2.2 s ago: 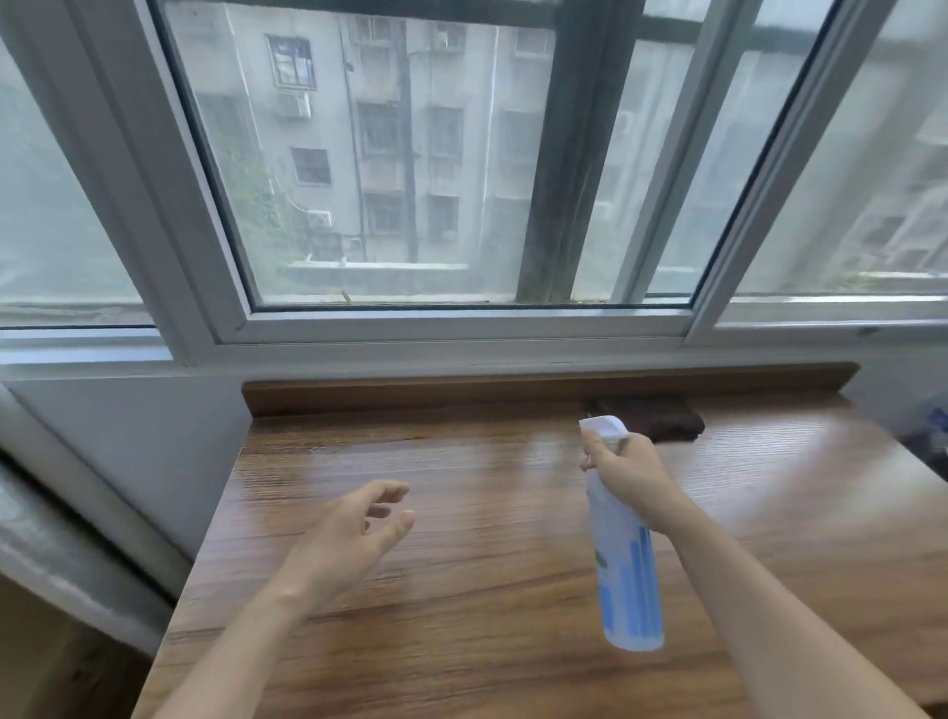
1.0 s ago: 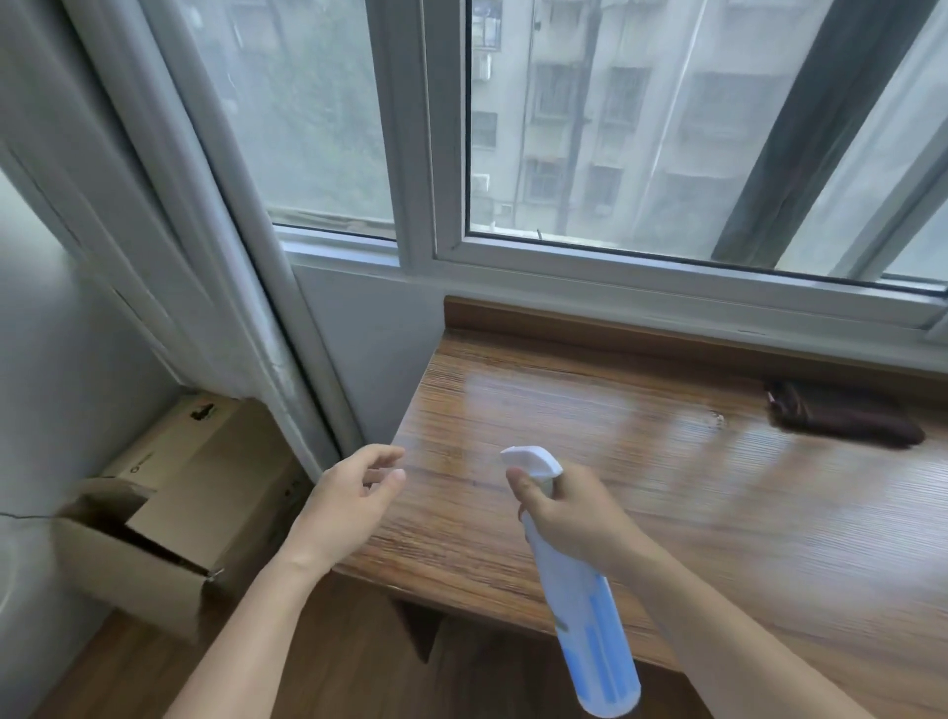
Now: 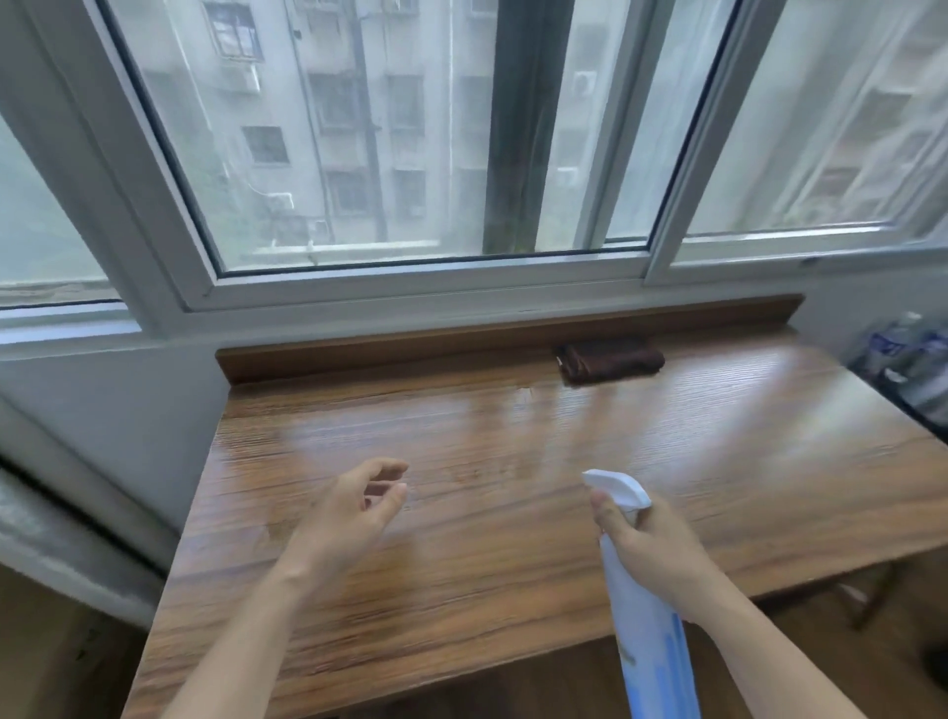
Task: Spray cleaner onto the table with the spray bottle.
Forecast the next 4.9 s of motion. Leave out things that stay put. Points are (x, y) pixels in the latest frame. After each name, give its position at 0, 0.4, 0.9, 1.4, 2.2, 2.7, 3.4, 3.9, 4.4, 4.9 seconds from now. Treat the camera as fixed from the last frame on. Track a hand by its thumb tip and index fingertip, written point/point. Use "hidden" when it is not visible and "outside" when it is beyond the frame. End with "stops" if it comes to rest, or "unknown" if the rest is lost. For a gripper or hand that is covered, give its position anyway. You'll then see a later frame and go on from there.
white and blue spray bottle: (644, 612) (734, 635) (795, 493) (865, 531) (904, 469) (944, 443) outside outside outside outside
left hand: (403, 489)/(407, 466) (514, 474)/(523, 453) (612, 409)/(613, 391) (617, 419)/(610, 402) (723, 398)/(719, 384) (752, 378)/(748, 366) (809, 399)/(799, 385) (826, 388)/(820, 374) (865, 385)/(862, 373) (868, 382)/(861, 371)
right hand: (594, 492)/(607, 540) (707, 510)/(690, 524) (739, 397)/(738, 435) (772, 452)/(790, 490) (848, 380)/(835, 412) (882, 357)/(872, 397) (947, 468)/(938, 494) (940, 337)/(939, 370) outside outside

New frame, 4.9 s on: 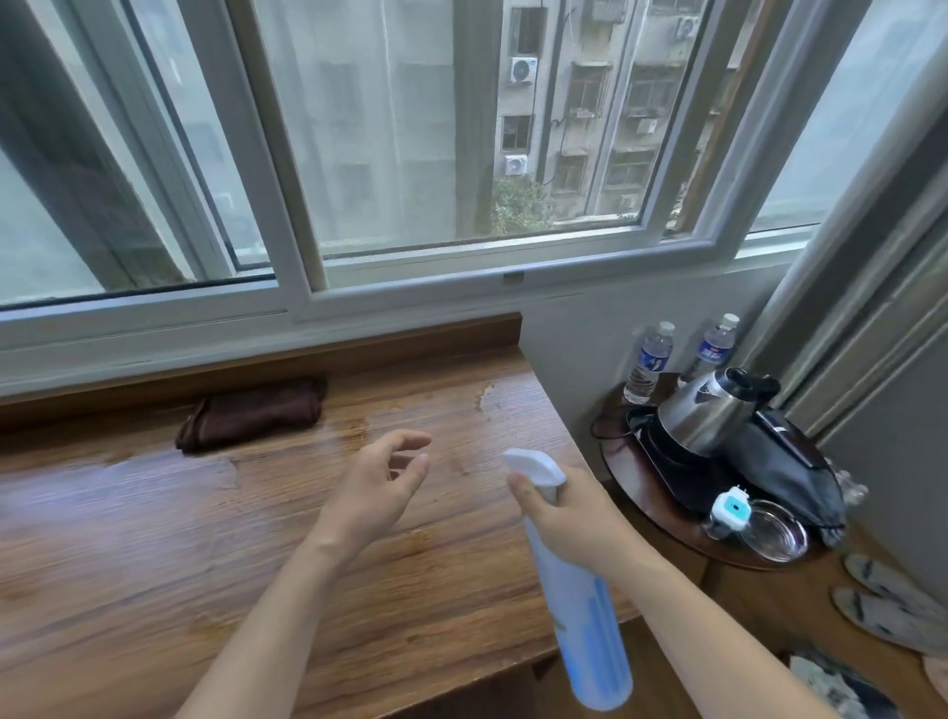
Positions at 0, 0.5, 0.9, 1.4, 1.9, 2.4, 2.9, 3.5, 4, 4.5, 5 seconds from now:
white and blue spray bottle: (573, 581) (534, 518) (509, 473) (611, 414) (744, 339) (769, 277) (759, 276) (713, 330) (699, 347) (698, 346) (706, 336)
left hand: (427, 456)/(433, 438) (420, 453)/(422, 436) (531, 525)/(518, 469) (616, 467)/(611, 402) (754, 384)/(728, 337) (777, 315)/(748, 277) (748, 293)/(743, 275) (715, 349)/(709, 327) (712, 362)/(688, 337) (722, 358)/(695, 339) (709, 329)/(699, 323)
right hand: (513, 471)/(526, 504) (486, 420)/(501, 447) (490, 379)/(505, 369) (623, 365)/(631, 349) (754, 301)/(763, 292) (777, 240)/(790, 236) (757, 256)/(762, 247) (715, 325)/(712, 320) (699, 342)/(703, 334) (700, 341)/(694, 333) (715, 310)/(707, 290)

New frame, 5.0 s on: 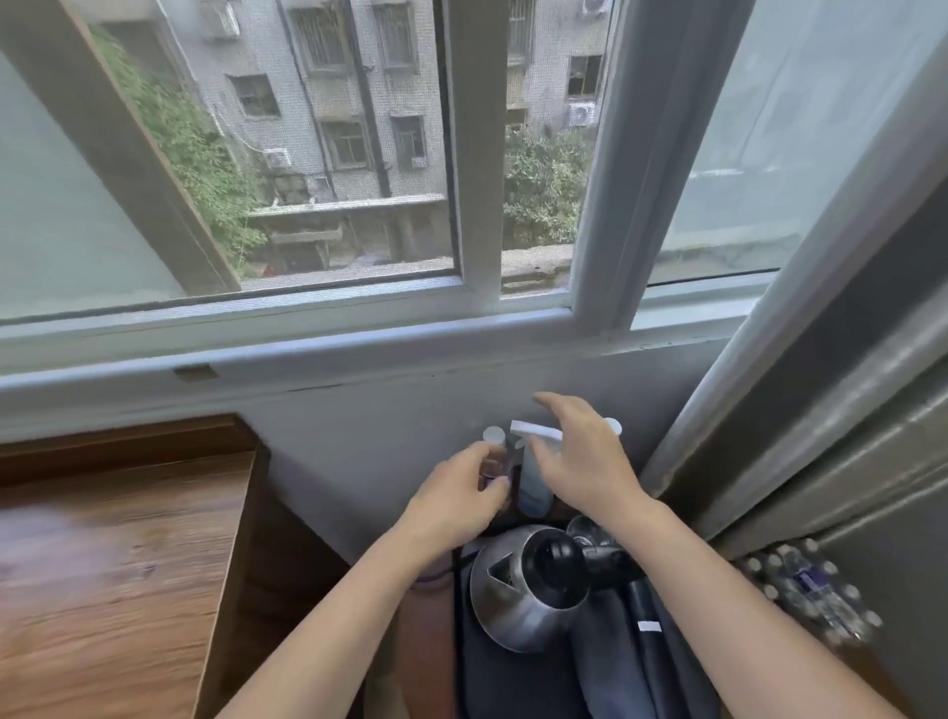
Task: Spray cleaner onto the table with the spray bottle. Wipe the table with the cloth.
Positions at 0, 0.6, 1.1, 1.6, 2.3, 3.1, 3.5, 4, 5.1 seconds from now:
left hand: (504, 480)/(508, 456) (152, 559)/(168, 539) outside outside outside outside outside outside outside
right hand: (534, 440)/(538, 398) (221, 503)/(232, 468) outside outside outside outside outside outside outside

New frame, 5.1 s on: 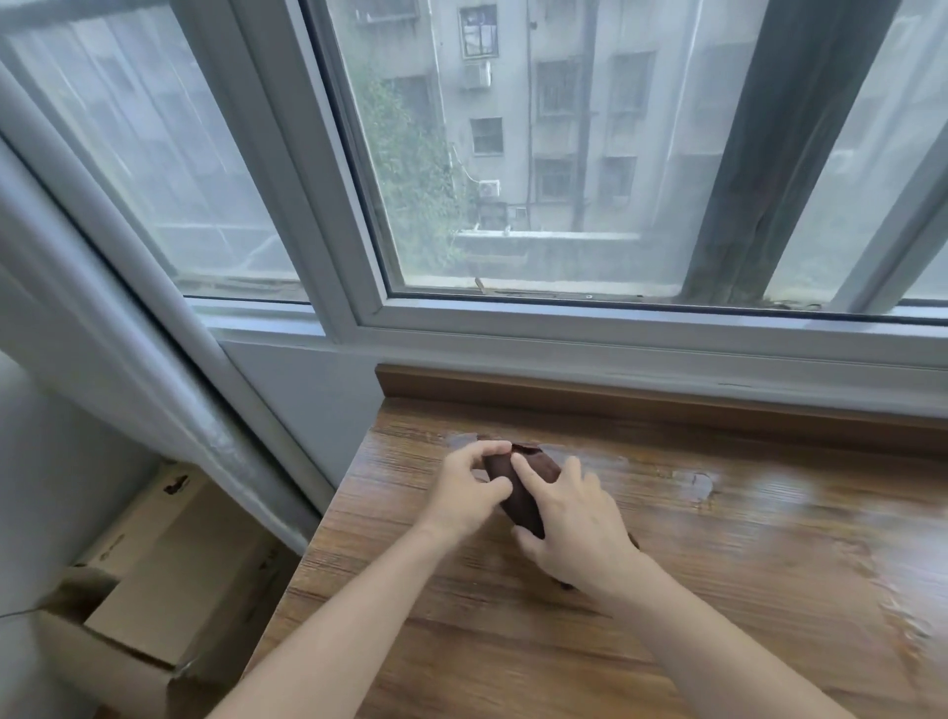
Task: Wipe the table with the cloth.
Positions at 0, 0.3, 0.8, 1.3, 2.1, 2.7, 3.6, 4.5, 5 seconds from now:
dark brown cloth: (539, 501) (528, 471) (524, 470) (457, 453) (432, 438) (421, 456) (433, 440) (430, 435) (380, 556)
left hand: (504, 490)/(513, 451) (488, 465)/(501, 433) (399, 467)/(410, 442) (345, 492)/(360, 464) (328, 548)/(340, 484) (310, 548)/(320, 476) (306, 584)/(333, 488) (306, 584)/(333, 489) (304, 584)/(307, 488)
right hand: (516, 524)/(520, 450) (497, 492)/(510, 445) (482, 468)/(479, 429) (404, 450)/(413, 420) (396, 443)/(385, 415) (383, 458)/(369, 434) (386, 445)/(386, 417) (384, 441)/(382, 413) (332, 578)/(314, 539)

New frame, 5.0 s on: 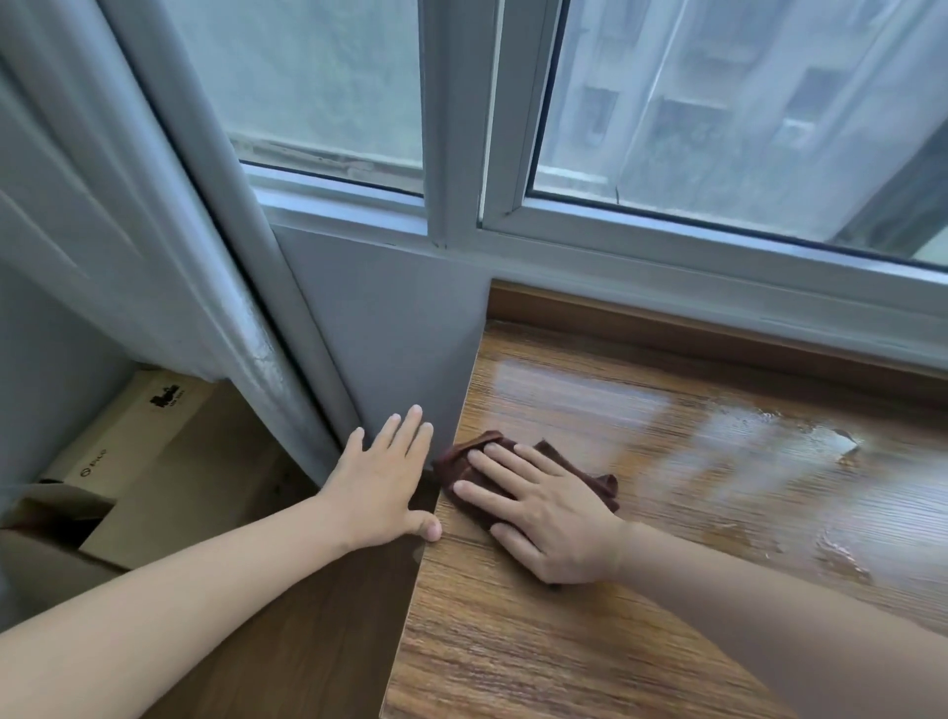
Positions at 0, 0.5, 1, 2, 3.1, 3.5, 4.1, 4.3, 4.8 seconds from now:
dark brown cloth: (518, 497) (519, 447) (532, 466) (463, 692) (595, 402) (588, 378) (601, 485) (630, 390) (645, 444)
left hand: (448, 526)/(429, 417) (479, 383)/(503, 346) (475, 412)/(512, 355) (465, 416)/(488, 369) (467, 412)/(499, 367) (468, 410)/(503, 365) (468, 409)/(502, 364) (466, 408)/(501, 364) (499, 434)/(543, 384)
right hand: (494, 522)/(460, 477) (490, 470)/(461, 428) (502, 494)/(472, 451) outside/(394, 713) (568, 400)/(550, 369) (557, 380)/(543, 347) (581, 501)/(549, 459) (602, 389)/(587, 358) (606, 460)/(591, 408)

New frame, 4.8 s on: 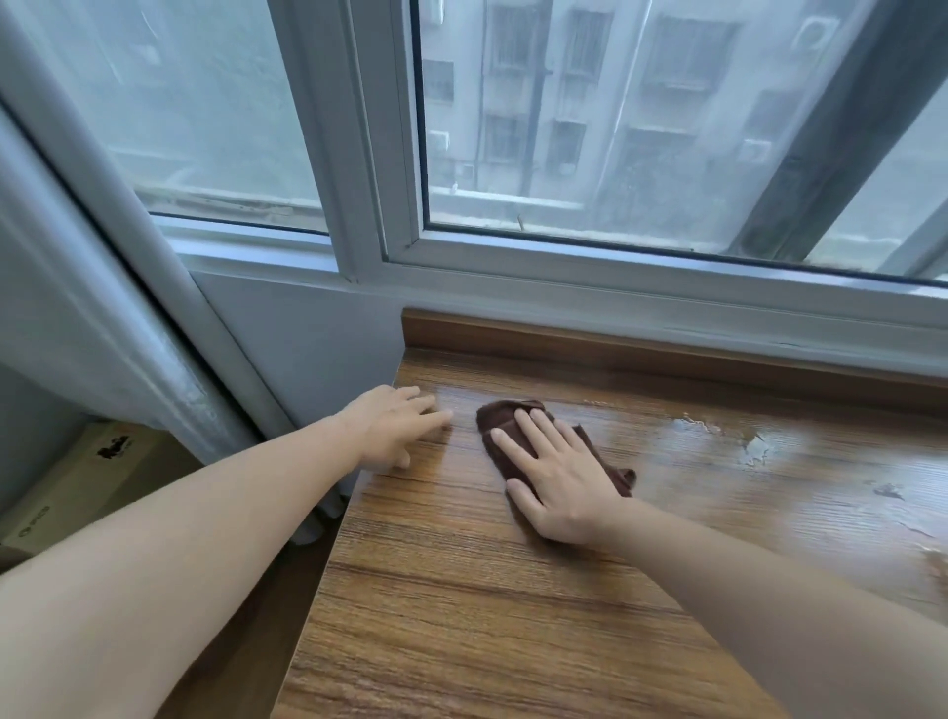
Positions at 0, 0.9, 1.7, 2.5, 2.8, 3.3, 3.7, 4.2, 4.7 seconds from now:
dark brown cloth: (548, 460) (565, 457) (572, 476) (568, 507) (579, 479) (564, 597) (575, 560) (541, 659) (512, 639)
left hand: (408, 460)/(452, 407) (437, 547)/(479, 433) (435, 549)/(479, 434) (467, 565)/(475, 437) stops
right hand: (509, 478)/(498, 428) (529, 476)/(511, 430) (541, 495)/(519, 449) (533, 533)/(512, 482) (550, 491)/(534, 444) (526, 637)/(499, 570) (533, 579)/(514, 523) (513, 700)/(467, 640) (487, 685)/(446, 623)

